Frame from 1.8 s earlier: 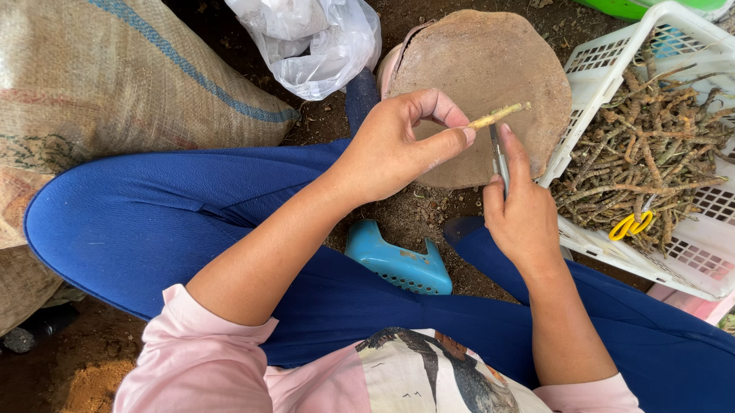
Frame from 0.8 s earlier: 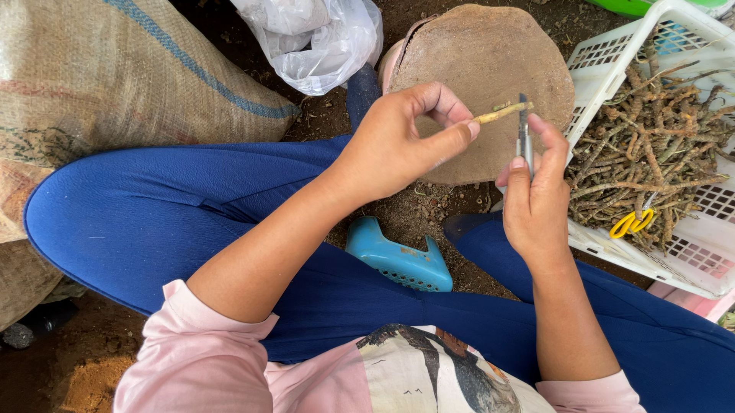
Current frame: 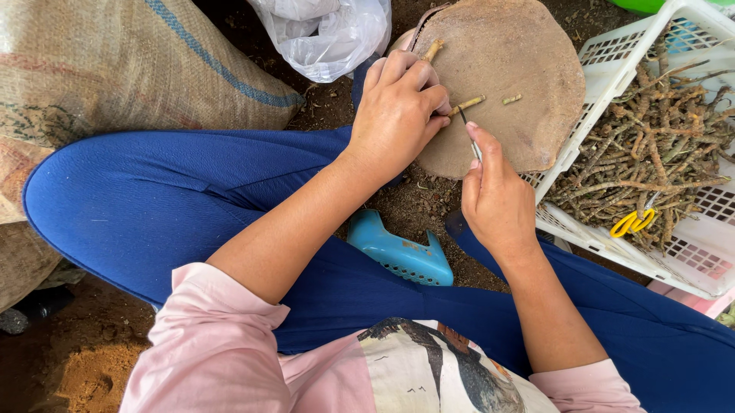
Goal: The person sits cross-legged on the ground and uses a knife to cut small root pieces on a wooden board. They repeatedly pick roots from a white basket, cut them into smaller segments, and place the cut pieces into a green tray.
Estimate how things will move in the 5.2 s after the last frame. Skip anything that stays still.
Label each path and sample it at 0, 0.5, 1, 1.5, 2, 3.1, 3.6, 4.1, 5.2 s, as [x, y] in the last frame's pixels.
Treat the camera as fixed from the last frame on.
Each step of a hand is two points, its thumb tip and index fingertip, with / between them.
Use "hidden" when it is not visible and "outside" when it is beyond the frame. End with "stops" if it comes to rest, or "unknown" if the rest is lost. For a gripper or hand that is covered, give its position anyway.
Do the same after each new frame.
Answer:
grey utility knife with blue end: [475, 149] [474, 147] [476, 156] [463, 156] [459, 154] [523, 144] [496, 125] [553, 109] [707, 223]
thin pale curved root: [449, 111] [441, 116] [437, 119] [433, 113] [432, 113] [439, 116] [456, 116] [460, 99] [580, 205]
left hand: [444, 124]/[439, 113] [428, 111]/[434, 92] [426, 110]/[425, 106] [427, 107]/[426, 105] [427, 110]/[427, 107] [430, 120]/[429, 103] [465, 135]/[444, 112] [479, 114]/[456, 101] [557, 236]/[572, 210]
right hand: [474, 164]/[475, 125] [474, 161]/[473, 121] [474, 173]/[474, 134] [464, 171]/[458, 134] [463, 169]/[455, 131] [512, 141]/[515, 122] [482, 126]/[486, 117] [522, 111]/[530, 101] [637, 215]/[625, 179]

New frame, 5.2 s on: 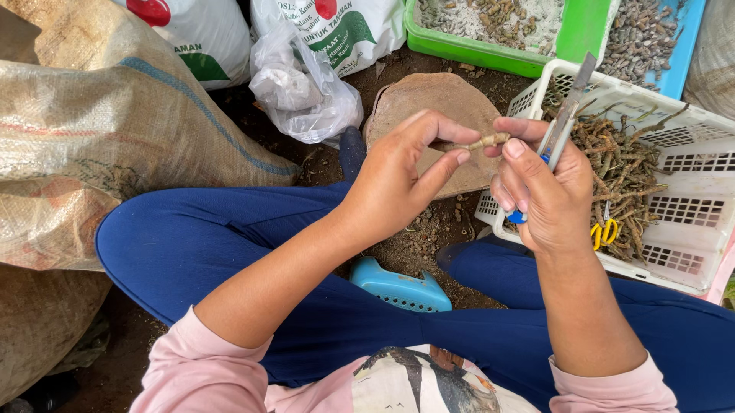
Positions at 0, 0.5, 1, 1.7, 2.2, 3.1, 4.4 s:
grey utility knife with blue end: [555, 140] [517, 172] [459, 177] [446, 177] [443, 177] [448, 190] [440, 174]
thin pale curved root: [477, 143] [447, 161] [421, 148] [424, 150] [424, 153] [412, 145] [414, 144]
left hand: [463, 159]/[466, 140] [436, 173]/[435, 160] [416, 157]/[411, 149] [416, 158]/[413, 151] [416, 160]/[415, 154] [406, 152]/[398, 144] [406, 150]/[397, 149]
right hand: [515, 146]/[504, 129] [495, 183]/[507, 157] [456, 188]/[459, 157] [447, 188]/[443, 158] [445, 187]/[439, 158] [445, 199]/[444, 171] [439, 187]/[439, 155]

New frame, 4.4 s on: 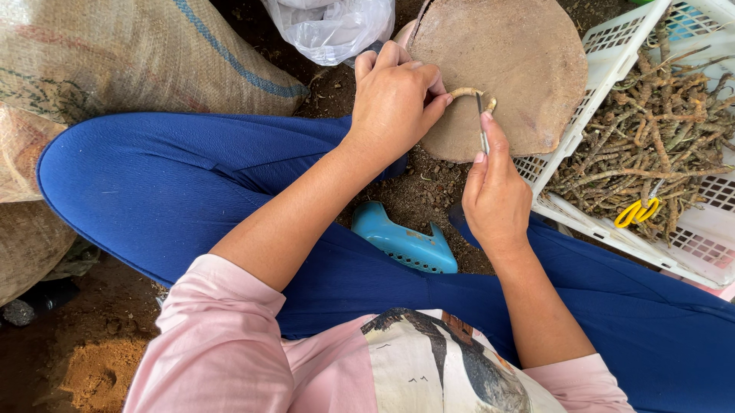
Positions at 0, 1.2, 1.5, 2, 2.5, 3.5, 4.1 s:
grey utility knife with blue end: [485, 140] [473, 135] [471, 134] [472, 143] [472, 145] [530, 131] [458, 134]
thin pale curved root: [458, 93] [456, 92] [452, 93] [445, 97] [441, 102] [477, 108] [439, 94]
left hand: [447, 99]/[435, 97] [447, 99]/[432, 98] [438, 103]/[433, 100] [434, 110]/[423, 105] [432, 121]/[421, 105] [464, 124]/[451, 117] [427, 111]/[418, 102]
right hand: [479, 155]/[490, 114] [469, 151]/[481, 109] [468, 152]/[478, 106] [470, 161]/[477, 118] [470, 156]/[480, 116] [516, 134]/[526, 109] [456, 151]/[457, 108]

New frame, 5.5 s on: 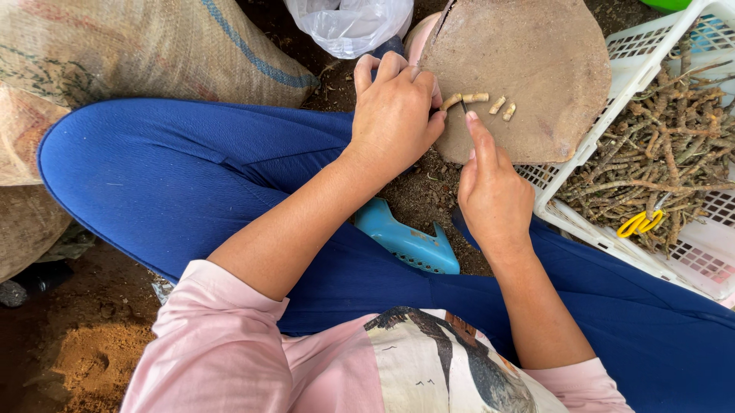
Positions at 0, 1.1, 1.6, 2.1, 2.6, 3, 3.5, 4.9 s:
grey utility knife with blue end: [473, 140] [547, 145] [555, 144] [532, 173] [533, 170] [538, 180] [544, 182] [529, 176]
thin pale curved root: [455, 100] [508, 145] [507, 139] [510, 143] [515, 140] [525, 144] [528, 151] [466, 94]
left hand: [441, 112]/[430, 106] [493, 154]/[498, 142] [499, 139]/[512, 135] [499, 133]/[500, 143] [496, 122]/[510, 136] [506, 177]/[522, 139] [519, 175]/[521, 147] [470, 101]/[457, 93]
right hand: [471, 156]/[473, 114] [531, 149]/[525, 142] [545, 150]/[572, 125] [539, 166]/[537, 123] [540, 168]/[533, 132] [550, 172]/[541, 139] [550, 186]/[546, 153] [503, 151]/[510, 151]

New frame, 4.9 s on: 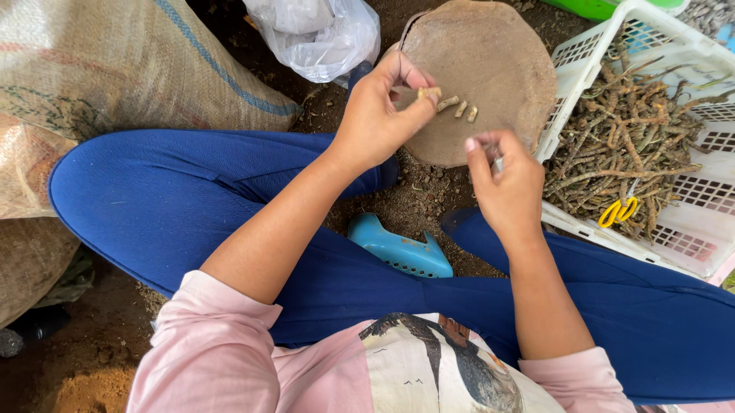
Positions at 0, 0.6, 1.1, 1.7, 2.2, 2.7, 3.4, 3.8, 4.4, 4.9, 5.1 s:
grey utility knife with blue end: [496, 163] [467, 114] outside [647, 121] [582, 150] [711, 157] [674, 99] outside outside outside outside
thin pale curved root: [428, 94] [446, 98] hidden hidden hidden hidden hidden hidden hidden hidden hidden
long knobbly branched root: hidden hidden hidden hidden hidden hidden hidden outside [727, 107] outside outside
left hand: [432, 99]/[421, 94] [444, 109]/[436, 96] outside outside [545, 102]/[530, 101] [544, 111]/[534, 107] [550, 110]/[539, 107] [545, 112]/[535, 109] [618, 155]/[626, 93] [726, 94]/[726, 125] [730, 74]/[731, 103]
right hand: [469, 143]/[477, 143] [455, 118]/[473, 105] outside [610, 133]/[611, 136] [560, 158]/[588, 139] [682, 133]/[673, 143] [666, 87]/[671, 66] outside outside outside outside

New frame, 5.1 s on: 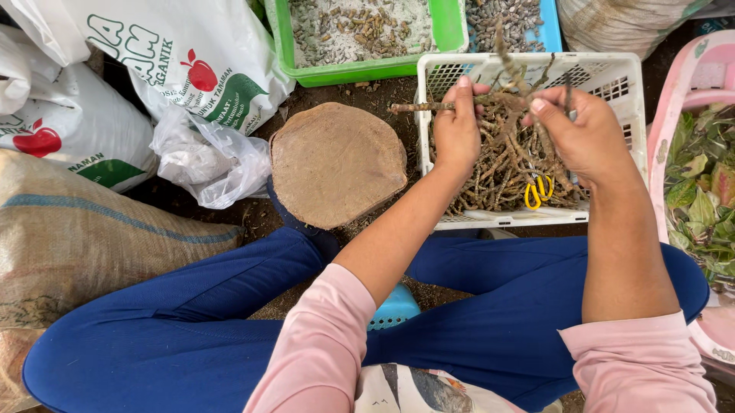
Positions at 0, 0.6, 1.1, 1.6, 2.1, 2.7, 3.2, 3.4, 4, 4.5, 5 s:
grey utility knife with blue end: [571, 126] [500, 153] [414, 187] [393, 204] [409, 214] [357, 175] [356, 175] [355, 177] [361, 190] [347, 196] [342, 194]
long knobbly branched root: [513, 103] [461, 128] [376, 172] [350, 198] [329, 213] [323, 209] [323, 209] [324, 209] [333, 216] [352, 216] [357, 216]
left hand: [465, 75]/[490, 88] [432, 142]/[460, 158] [367, 209]/[374, 209] [346, 228]/[361, 238] [328, 223]/[341, 240] [318, 219]/[329, 237] [318, 218]/[329, 236] [318, 218]/[330, 237] [332, 224]/[341, 246] [354, 224]/[368, 238] [355, 228]/[371, 239]
right hand: [533, 104]/[527, 104] [470, 131]/[454, 130] [378, 162]/[393, 154] [364, 186]/[364, 185] [393, 203]/[393, 182] [364, 185]/[349, 162] [361, 184]/[349, 162] [359, 185]/[348, 163] [365, 203]/[359, 174] [350, 210]/[342, 177] [345, 207]/[336, 176]

